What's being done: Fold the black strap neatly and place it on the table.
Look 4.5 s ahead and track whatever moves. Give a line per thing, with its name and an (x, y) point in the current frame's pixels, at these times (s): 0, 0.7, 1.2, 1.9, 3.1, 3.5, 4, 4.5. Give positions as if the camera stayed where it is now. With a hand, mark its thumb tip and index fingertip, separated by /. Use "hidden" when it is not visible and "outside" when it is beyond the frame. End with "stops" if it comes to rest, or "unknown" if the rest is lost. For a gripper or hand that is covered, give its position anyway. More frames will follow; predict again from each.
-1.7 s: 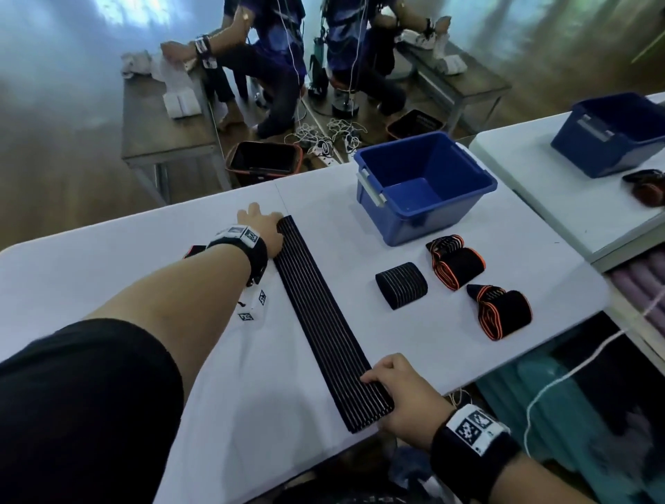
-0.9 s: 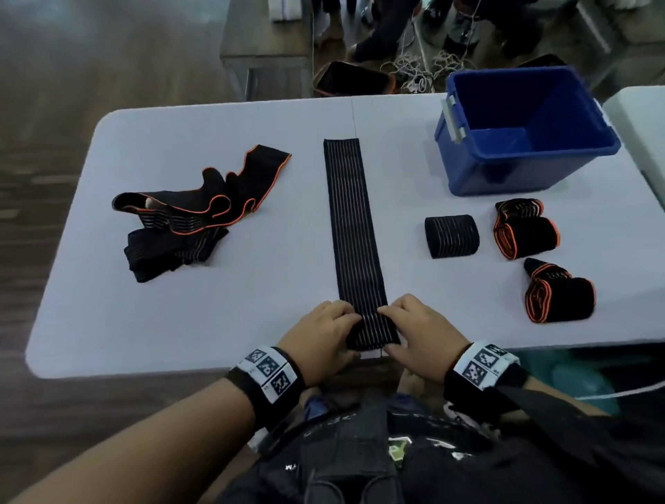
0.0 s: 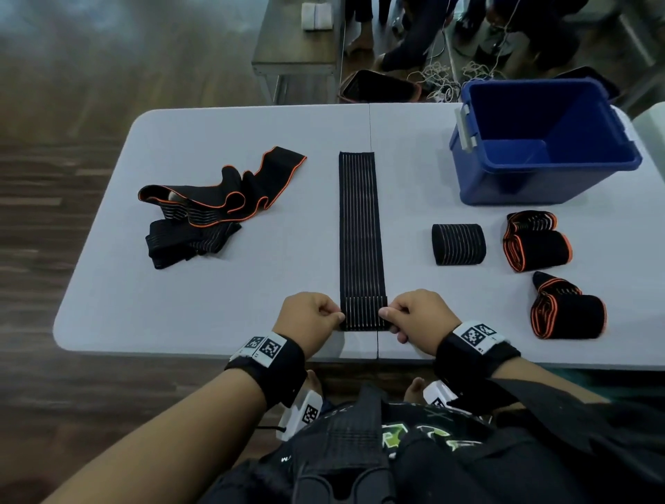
black strap with white stripes: (361, 239) (362, 242) (362, 240) (360, 244) (361, 242) (359, 245) (362, 256) (362, 257)
left hand: (341, 312)/(340, 317) (345, 309)/(348, 297) (348, 327)/(347, 301) (343, 296)/(331, 319) (341, 314)/(343, 282) (341, 284)/(329, 308) (345, 282)/(334, 290) (341, 314)/(342, 285)
right hand: (382, 307)/(390, 324) (376, 307)/(380, 294) (376, 324)/(379, 304) (375, 287)/(396, 316) (385, 304)/(380, 282) (387, 291)/(390, 303) (384, 296)/(391, 299) (386, 312)/(381, 283)

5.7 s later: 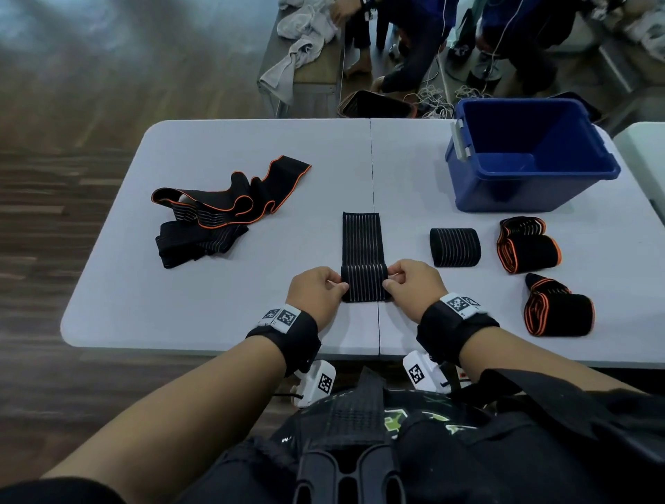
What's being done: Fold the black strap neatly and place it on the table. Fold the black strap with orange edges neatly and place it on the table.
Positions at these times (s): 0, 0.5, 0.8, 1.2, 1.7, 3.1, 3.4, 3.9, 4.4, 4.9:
black strap with white stripes: (364, 259) (368, 257) (374, 257) (372, 257) (372, 269) (396, 287) (435, 289) (492, 299) (487, 293) (481, 286)
left hand: (345, 282)/(341, 283) (335, 283)/(349, 262) (351, 287)/(351, 261) (358, 266)/(349, 280) (361, 269)/(344, 283) (385, 291)/(377, 274) (419, 287)/(407, 280) (455, 294)/(459, 287) (369, 245)/(373, 249) (188, 216)/(189, 212)
right hand: (386, 281)/(386, 274) (371, 295)/(382, 267) (380, 297)/(381, 277) (390, 258)/(399, 290) (379, 271)/(394, 283) (402, 297)/(404, 277) (439, 288)/(437, 284) (496, 313)/(499, 320) (442, 259)/(449, 258) (318, 240)/(323, 242)

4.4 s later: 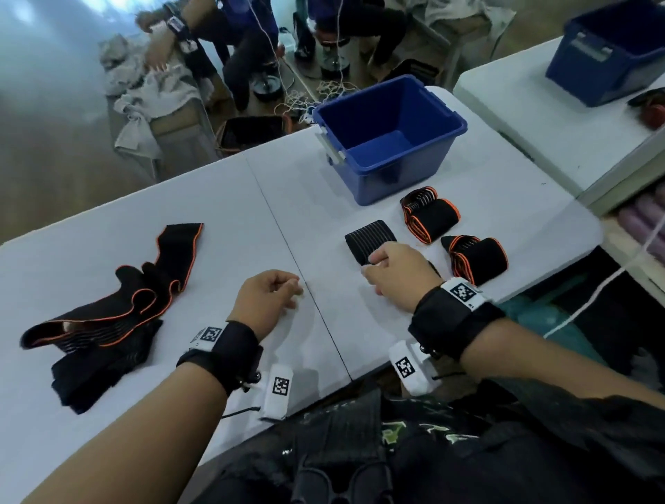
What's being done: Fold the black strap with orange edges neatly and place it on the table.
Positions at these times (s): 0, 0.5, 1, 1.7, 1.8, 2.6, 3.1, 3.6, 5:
black strap with white stripes: (384, 261) (307, 237) stops
black strap with orange edges: (133, 294) (133, 294) (133, 294) (118, 300) (114, 303) (146, 275) (145, 261) (125, 200) (201, 171)
black strap with white stripes: (101, 367) (101, 367) (114, 370) (99, 382) (113, 371) stops
left hand: (291, 282)/(297, 284) (72, 351)/(73, 344) (140, 401)/(141, 386) (105, 397)/(121, 395) (86, 383)/(92, 371) (94, 327)/(94, 340) outside outside (67, 15)/outside
right hand: (362, 266)/(368, 260) (236, 306)/(243, 304) (170, 335)/(179, 336) (108, 322)/(114, 322) (107, 306)/(117, 310) (129, 255)/(141, 262) (31, 155)/(57, 161) outside (165, 108)/(147, 54)

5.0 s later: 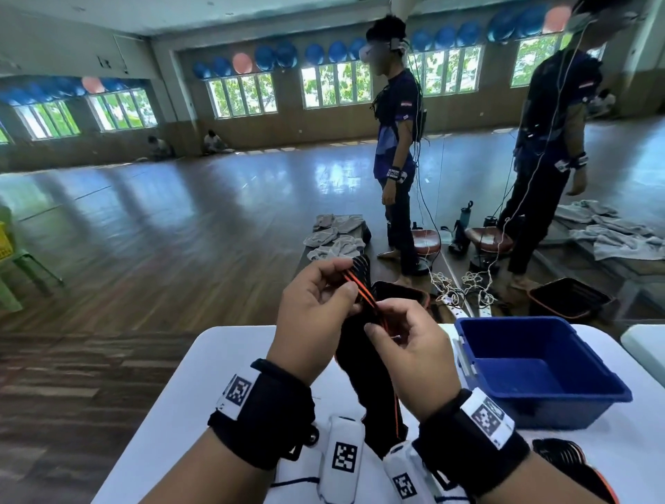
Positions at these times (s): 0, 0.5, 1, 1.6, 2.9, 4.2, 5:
black strap with orange edges: (369, 364) (382, 389) (366, 368) (376, 475) (375, 469) (370, 464) (371, 459)
left hand: (350, 286)/(354, 268) (373, 330)/(367, 318) (350, 345)/(352, 305) (358, 405)/(368, 381) outside outside outside
right hand: (369, 328)/(375, 306) (388, 322)/(394, 314) (381, 382)/(378, 369) outside outside outside outside

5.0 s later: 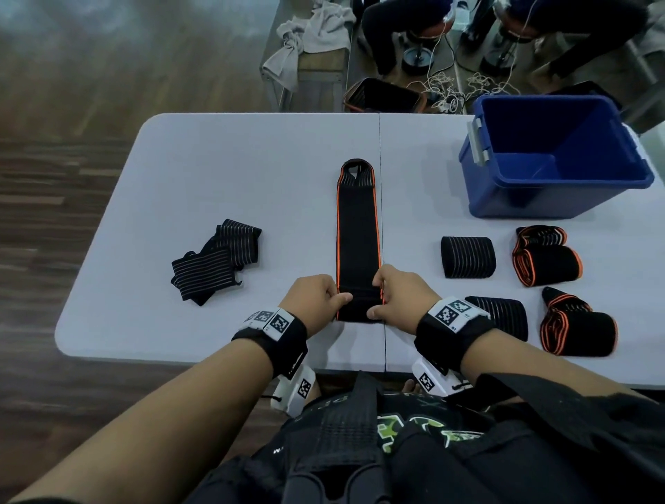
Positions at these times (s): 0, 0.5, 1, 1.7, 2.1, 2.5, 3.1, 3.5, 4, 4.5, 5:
black strap with orange edges: (359, 241) (356, 240) (356, 240) (354, 234) (343, 237) (336, 239) (336, 236) (337, 234) (339, 251) stops
left hand: (350, 293)/(335, 300) (343, 292)/(349, 292) (347, 326)/(348, 302) (340, 299)/(347, 287) (335, 280)/(336, 292) (332, 287)/(327, 290) (324, 290)/(331, 272) (333, 291)/(330, 267) (329, 278)/(320, 301) (331, 282)/(326, 274) (322, 307)/(328, 262)
right hand: (368, 312)/(377, 290) (367, 299)/(371, 286) (370, 301)/(367, 292) (364, 300)/(364, 296) (365, 276)/(378, 289) (366, 276)/(374, 284) (368, 270)/(362, 268) (361, 284)/(358, 263) (360, 270)/(377, 293) (360, 270)/(365, 261) (368, 291)/(357, 265)

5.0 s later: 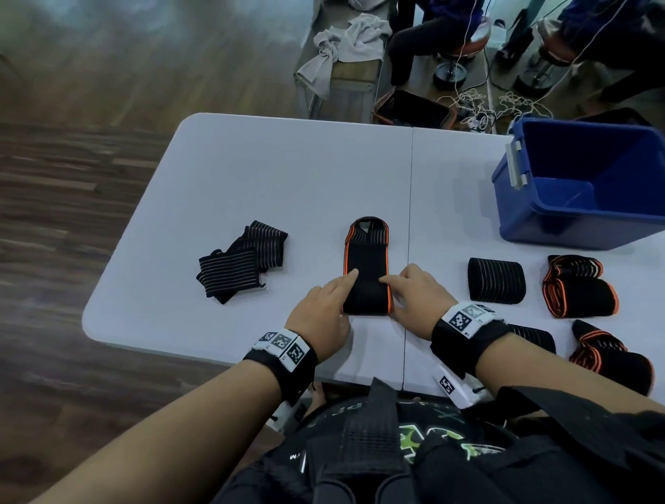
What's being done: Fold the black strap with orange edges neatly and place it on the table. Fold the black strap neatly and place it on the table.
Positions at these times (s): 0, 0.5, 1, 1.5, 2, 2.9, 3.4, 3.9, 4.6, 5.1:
black strap with orange edges: (367, 267) (369, 261) (373, 262) (425, 271) (421, 265) stops
black strap with white stripes: (242, 262) (242, 262) (242, 262) (242, 262) (242, 262) (238, 264) (223, 271) (231, 258) (238, 202) (321, 193)
left hand: (342, 317)/(353, 272) (351, 268)/(340, 254) (357, 260)/(346, 250) (408, 269)/(399, 272) (398, 265)/(400, 262) (217, 278)/(214, 278) (176, 282)/(191, 281) (188, 276)/(200, 276) (171, 126)/(193, 111) (275, 97)/(282, 59)
right hand: (390, 305)/(380, 278) (393, 269)/(398, 293) (398, 266)/(403, 294) (450, 294)/(452, 290) (465, 275)/(468, 265) (287, 263)/(287, 267) (258, 264)/(264, 259) (264, 213)/(244, 202) (270, 90)/(235, 52) (358, 137)/(344, 83)

